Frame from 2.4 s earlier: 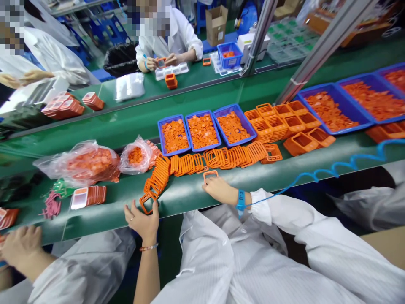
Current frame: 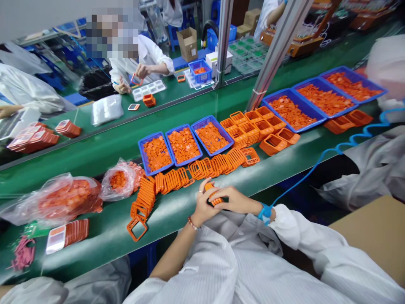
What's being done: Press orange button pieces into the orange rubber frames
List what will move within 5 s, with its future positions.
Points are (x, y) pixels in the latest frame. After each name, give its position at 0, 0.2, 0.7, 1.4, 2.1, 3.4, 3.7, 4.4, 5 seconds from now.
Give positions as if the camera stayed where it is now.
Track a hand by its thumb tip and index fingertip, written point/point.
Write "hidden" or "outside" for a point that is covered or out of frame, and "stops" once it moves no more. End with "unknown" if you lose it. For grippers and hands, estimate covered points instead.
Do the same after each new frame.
orange rubber frame: (137, 228) (137, 228) (137, 228) (137, 228) (135, 231) (188, 175) (188, 176) (203, 164) (200, 165)
left hand: (224, 204)/(219, 189) (221, 205)/(222, 191) (221, 209)/(221, 194) (205, 213)/(203, 199) (146, 228)/(121, 234) (191, 180)/(190, 178) (190, 181)/(190, 180) (206, 163)/(204, 164) (211, 170)/(206, 167)
right hand: (215, 207)/(209, 203) (215, 209)/(213, 206) (215, 212)/(211, 209) (216, 204)/(212, 206) (212, 202)/(207, 202) (217, 140)/(215, 142) (209, 144)/(212, 140) (215, 166)/(214, 168) (214, 173)/(208, 171)

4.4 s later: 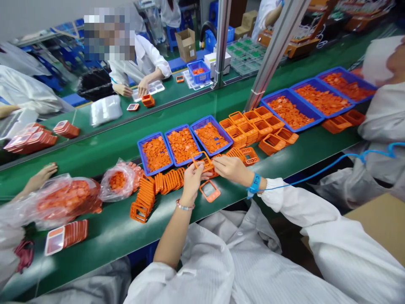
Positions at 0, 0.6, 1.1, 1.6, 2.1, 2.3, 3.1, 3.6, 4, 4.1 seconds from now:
orange rubber frame: (202, 164) (199, 165) (197, 163) (197, 165) (207, 163) (206, 163) (207, 155) (206, 156) (202, 163) (200, 165)
left hand: (206, 163)/(204, 164) (210, 169)/(205, 167) (207, 168)/(204, 167) (202, 168)/(202, 168) (172, 143)/(173, 141) (173, 144)/(172, 142) (183, 147)/(186, 145) (204, 170)/(210, 165) (204, 179)/(208, 173) (202, 183)/(206, 176)
right hand: (215, 166)/(214, 168) (214, 173)/(207, 171) (205, 167)/(207, 163) (201, 166)/(203, 168) (213, 164)/(213, 167) (212, 164)/(212, 167) (209, 158)/(212, 160) (210, 159)/(211, 162) (204, 169)/(207, 169) (204, 169)/(207, 170)

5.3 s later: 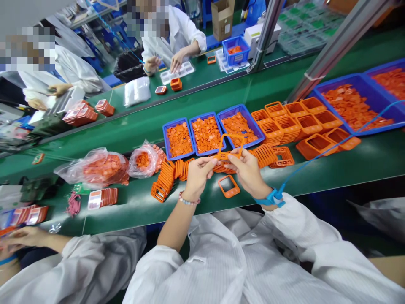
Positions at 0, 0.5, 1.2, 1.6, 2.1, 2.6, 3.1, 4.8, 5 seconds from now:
orange rubber frame: (231, 147) (229, 151) (225, 156) (230, 155) (228, 159) (230, 165) (230, 165) (224, 173) (223, 167)
left hand: (219, 160)/(218, 162) (215, 163)/(220, 161) (215, 167)/(222, 167) (224, 163)/(217, 153) (225, 165)/(229, 167) (226, 175)/(230, 172) (223, 177)/(234, 170) (207, 193)/(229, 183) (212, 176)/(227, 177)
right hand: (228, 155)/(232, 154) (225, 159)/(224, 158) (222, 164)/(221, 162) (227, 164)/(225, 163) (231, 166)/(219, 166) (230, 178)/(224, 180) (246, 175)/(229, 193) (241, 179)/(233, 197) (228, 183)/(227, 178)

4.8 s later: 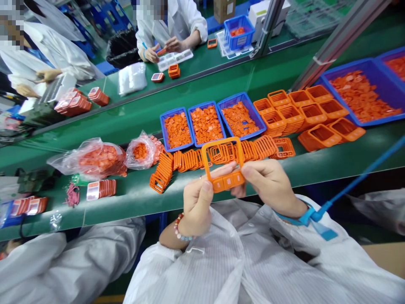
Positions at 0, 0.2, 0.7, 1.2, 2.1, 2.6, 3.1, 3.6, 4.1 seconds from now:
orange rubber frame: (223, 164) (222, 157) (216, 155) (216, 155) (216, 155) (216, 155) (216, 155) (216, 155) hidden
orange rubber frame: (158, 183) (158, 183) (158, 183) (152, 183) (140, 178) (129, 187) (121, 191) (126, 193) (209, 154)
left hand: (205, 182)/(228, 173) (211, 166)/(227, 168) (193, 167)/(205, 172) (157, 176)/(157, 173) (143, 183)/(140, 173) (131, 187)/(127, 184) (124, 193)/(120, 189) (108, 208)/(133, 188) (209, 152)/(217, 154)
right hand: (242, 168)/(232, 187) (228, 173)/(227, 168) (231, 186)/(226, 189) (228, 186)/(224, 187) (225, 180)/(219, 177) (231, 175)/(226, 170) (245, 133)/(243, 131) (234, 125)/(231, 126) (220, 154)/(219, 152)

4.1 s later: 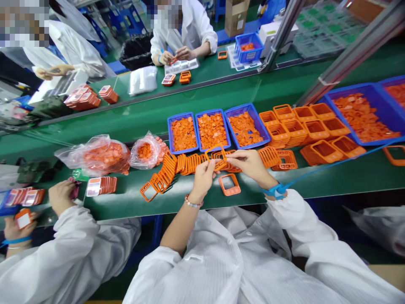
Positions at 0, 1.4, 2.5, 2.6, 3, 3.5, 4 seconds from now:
orange rubber frame: (216, 160) (257, 149) (243, 125) (242, 124) (269, 121) (276, 124) (281, 127)
left hand: (216, 158)/(222, 161) (216, 135)/(219, 133) (207, 137)/(207, 132) (212, 141)/(213, 137) (231, 144)/(233, 144) (227, 155)/(231, 151) (236, 147)/(234, 149)
right hand: (226, 160)/(224, 159) (248, 158)/(252, 154) (230, 133)/(233, 133) (234, 131)/(236, 131) (258, 130)/(260, 129) (260, 135)/(263, 134) (268, 136)/(268, 133)

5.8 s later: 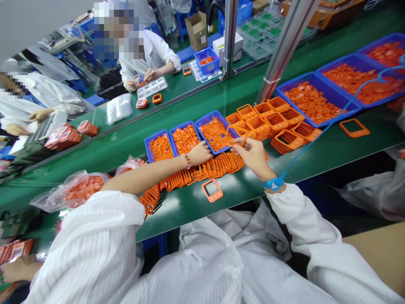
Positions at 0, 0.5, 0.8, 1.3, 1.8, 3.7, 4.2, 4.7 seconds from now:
orange rubber frame: (235, 136) (235, 137) (244, 133) (249, 134) (239, 139) (171, 156) (167, 160) (175, 159)
left hand: (210, 157)/(209, 160) (210, 155)/(209, 157) (211, 154)/(212, 155) (199, 146)/(197, 146) (208, 139)/(208, 138) (176, 162)/(182, 173) (170, 165)/(177, 176) (179, 167)/(184, 176)
right hand: (231, 145)/(233, 143) (230, 146)/(232, 144) (240, 142)/(240, 139) (246, 143)/(245, 140) (239, 147)/(239, 144) unknown

